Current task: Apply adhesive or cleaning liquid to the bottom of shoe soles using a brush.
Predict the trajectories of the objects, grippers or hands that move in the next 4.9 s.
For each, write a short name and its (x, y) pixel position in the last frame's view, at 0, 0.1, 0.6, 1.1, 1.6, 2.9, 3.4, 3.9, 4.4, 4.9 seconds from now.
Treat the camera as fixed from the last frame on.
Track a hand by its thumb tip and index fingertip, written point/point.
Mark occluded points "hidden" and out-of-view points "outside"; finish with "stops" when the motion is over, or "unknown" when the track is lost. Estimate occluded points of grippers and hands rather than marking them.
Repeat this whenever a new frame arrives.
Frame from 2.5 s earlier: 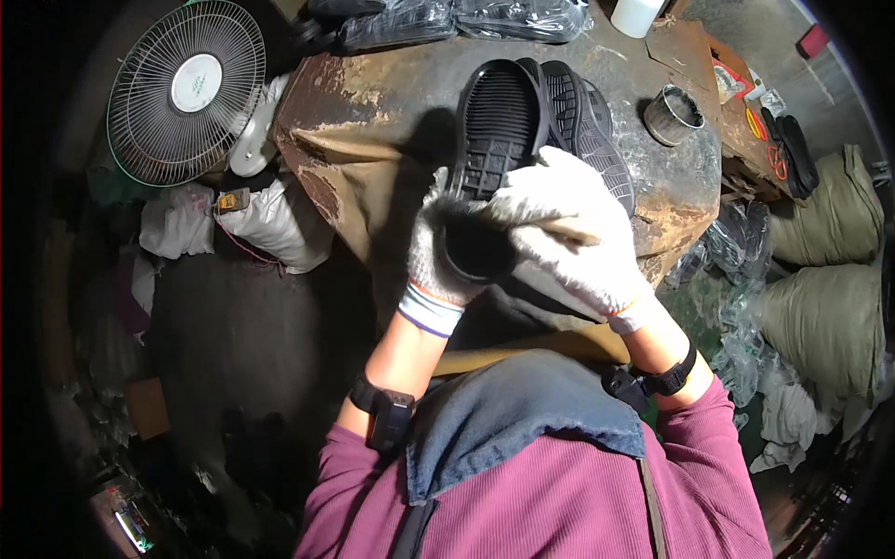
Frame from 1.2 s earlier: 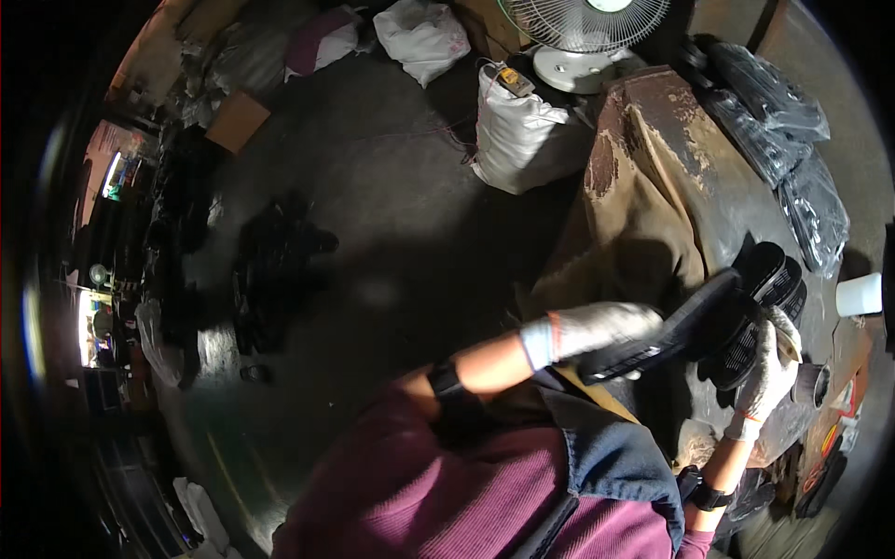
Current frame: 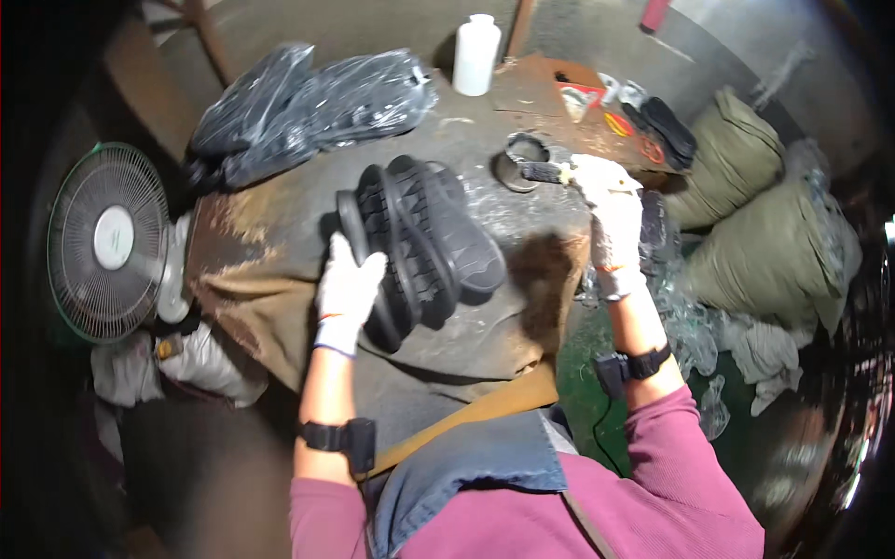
wooden-handled brush: (562, 173) (581, 163) (539, 147) (541, 141) (464, 123) (481, 243) (486, 217) (476, 211) (484, 192) (468, 186)
black rubber shoe sole: (365, 268) (351, 269) (363, 228) (355, 224) (406, 233) (423, 244) (424, 270) (420, 282) stops
left hand: (380, 254)/(339, 233) (353, 262)/(326, 240) (337, 252)/(348, 228) (367, 251)/(340, 224) (350, 247)/(432, 229) (369, 266)/(396, 253) (374, 282)/(421, 281) (365, 282)/(430, 279) (370, 281)/(439, 271) (372, 278)/(442, 268)
right hand: (584, 181)/(581, 164) (591, 167)/(587, 153) (539, 151)/(536, 148) (552, 139)/(543, 137) (492, 125)/(478, 113) (481, 239)/(470, 228) (487, 215)/(480, 208) (470, 215)/(465, 203) (472, 206)/(471, 193) (466, 204)/(460, 194)

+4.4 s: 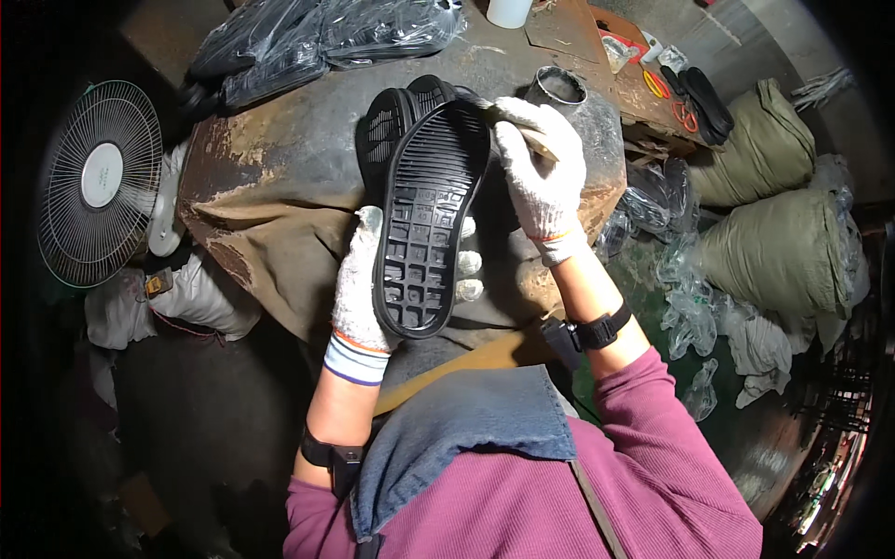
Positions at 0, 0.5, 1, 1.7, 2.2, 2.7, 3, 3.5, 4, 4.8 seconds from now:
wooden-handled brush: (506, 119) (488, 111) (404, 249) (421, 245) (437, 172) (461, 132) (482, 95) (549, 72) (559, 79) (483, 35)
black rubber shoe sole: (427, 217) (431, 216) (400, 191) (354, 163) (384, 184) (309, 323) (199, 543) hidden hidden hidden
black rubber shoe sole: (382, 133) (382, 133) (382, 133) (382, 133) (382, 133) (382, 133) (382, 133) (382, 133) (385, 150) (330, 146)
left hand: (366, 211)/(446, 204) (369, 208)/(451, 200) (341, 214)/(397, 182) (286, 199)/(361, 167) (360, 229)/(364, 194) (265, 349)/(318, 324) (230, 534)/(200, 496) (406, 235)/(350, 201) (420, 226)/(359, 190) (295, 187)/(384, 156)
right hand: (491, 134)/(492, 118) (484, 130)/(479, 119) (420, 272)/(401, 251) (402, 262)/(393, 244) (427, 176)/(424, 166) (471, 121)/(452, 111) (519, 92)/(495, 77) (576, 73)/(564, 59) (557, 82)/(556, 76) (498, 54)/(497, 38)

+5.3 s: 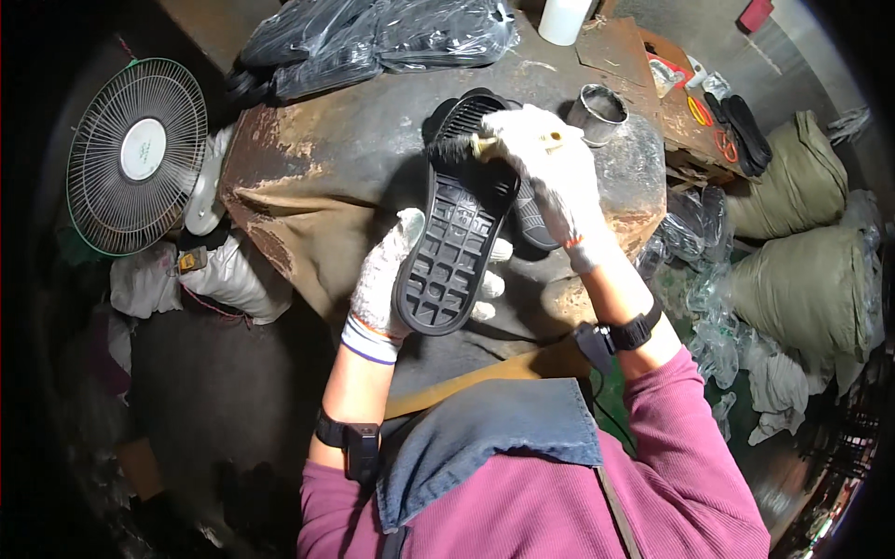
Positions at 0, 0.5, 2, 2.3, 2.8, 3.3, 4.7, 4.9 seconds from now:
wooden-handled brush: (489, 145) (485, 280) (489, 192) (508, 144) (463, 262) (466, 279) (506, 114) (543, 102)
black rubber shoe sole: (459, 217) (432, 192) (464, 249) (470, 253) (430, 226) (392, 202) hidden hidden
left hand: (399, 207)/(483, 217) (395, 185)/(453, 188) (407, 233)/(487, 245) (408, 229)/(491, 242) (389, 225)/(443, 210) (354, 214)/(406, 193) (259, 307)/(253, 309) (434, 195)/(397, 169)
right hand: (504, 144)/(493, 131) (493, 286)/(482, 274) (491, 200)/(483, 180) (515, 158)/(506, 140) (468, 281)/(455, 263) (475, 286)/(467, 276) (519, 112)/(502, 97) (586, 99)/(571, 82)

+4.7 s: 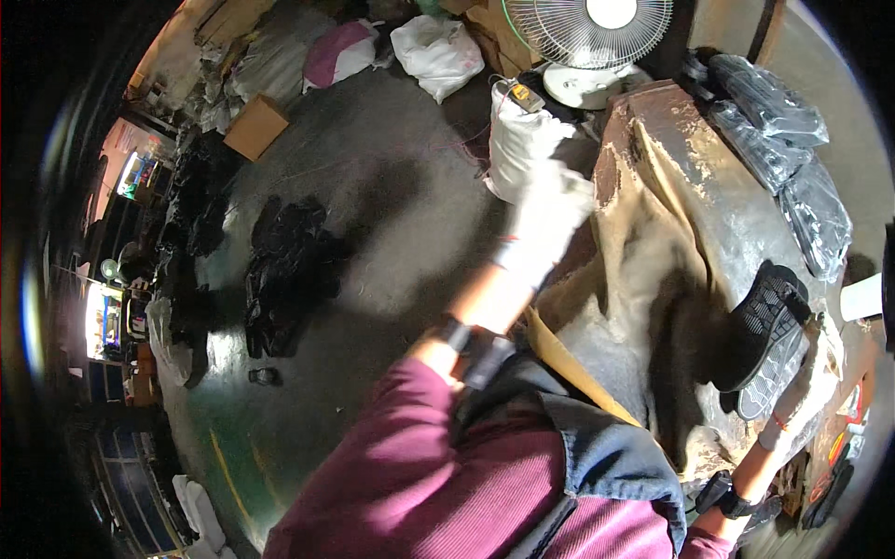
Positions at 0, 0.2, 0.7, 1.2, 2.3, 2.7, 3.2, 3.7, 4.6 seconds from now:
wooden-handled brush: (814, 330) (827, 349) (834, 395) (818, 364) (839, 410) (826, 331) (748, 345) (754, 380) (802, 326)
black rubber shoe sole: (755, 319) (755, 319) (753, 290) (707, 258) (754, 226) (761, 329) (746, 320) (755, 317) (729, 333)
left hand: (581, 199)/(570, 192) (741, 310)/(739, 266) (742, 345)/(741, 281) (710, 252)/(711, 237) (729, 209)/(752, 240) (746, 290)/(762, 336) (725, 281)/(752, 324) (739, 285)/(736, 312) (718, 284)/(741, 335)
right hand: (820, 340)/(821, 319) (840, 375)/(844, 358) (837, 396)/(841, 389) (813, 368)/(815, 366) (831, 420)/(838, 411) (825, 344)/(834, 329) (748, 354)/(753, 341) (749, 380)/(757, 366) (794, 327)/(803, 316)

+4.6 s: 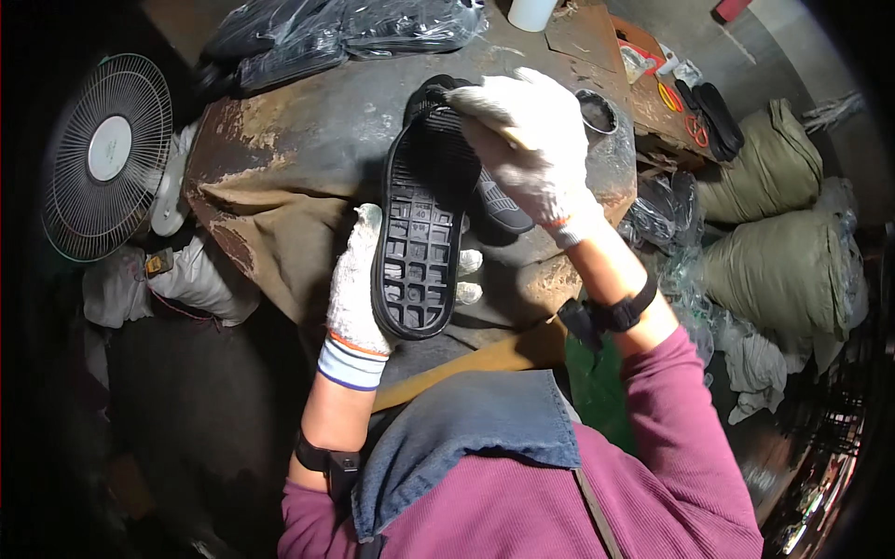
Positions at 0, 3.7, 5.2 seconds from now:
wooden-handled brush: (478, 112) hidden (567, 113)
left hand: (359, 211)/(439, 203) (172, 452)/(196, 428) (463, 249)/(426, 188)
right hand: (471, 124)/(464, 106) (515, 146)/(500, 137) (588, 140)/(587, 120)

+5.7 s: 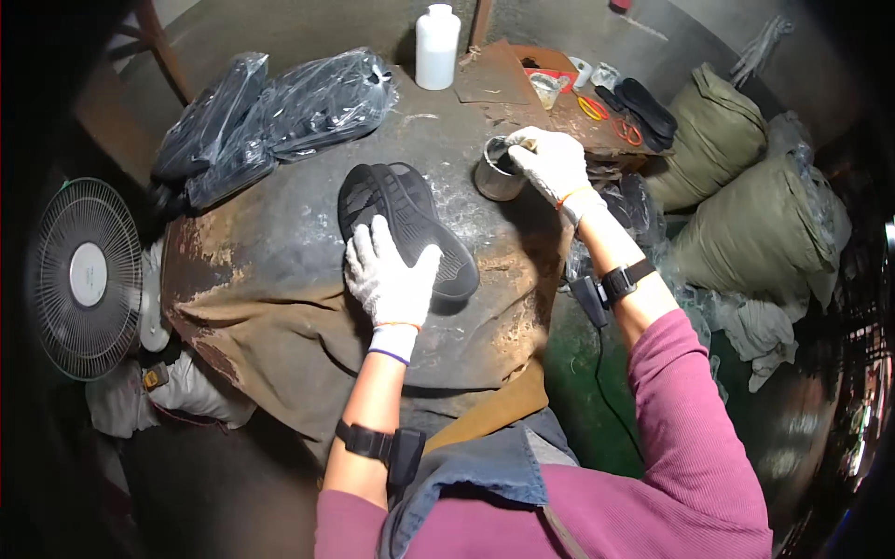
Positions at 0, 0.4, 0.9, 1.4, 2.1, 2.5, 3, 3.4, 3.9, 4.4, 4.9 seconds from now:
wooden-handled brush: (519, 148) (508, 153) (537, 118) (419, 169) (403, 352) (433, 243) (414, 205) (414, 226) (388, 226) (410, 234) (369, 334)
black rubber shoe sole: (369, 217) (364, 236) (319, 257) (389, 292) (348, 254) (375, 277) (386, 300) (378, 317) (383, 327) (378, 326) (354, 316)
left hand: (432, 253)/(378, 217) (408, 269)/(351, 244) (279, 289)/(341, 241) (334, 293)/(408, 277) (304, 271)/(363, 254) (333, 290)/(370, 289) (333, 314)/(394, 307) (328, 315)/(399, 298) (331, 318)/(405, 304) (330, 325)/(398, 309) (313, 337)/(362, 306)
right hand: (515, 152)/(516, 146) (514, 157)/(506, 152) (550, 125)/(540, 115) (435, 164)/(423, 152) (423, 361)/(413, 352) (427, 247)/(415, 237) (409, 221)/(401, 210) (400, 242)/(394, 227) (386, 235)/(380, 221) (405, 256)/(394, 241) (383, 353)/(369, 337)

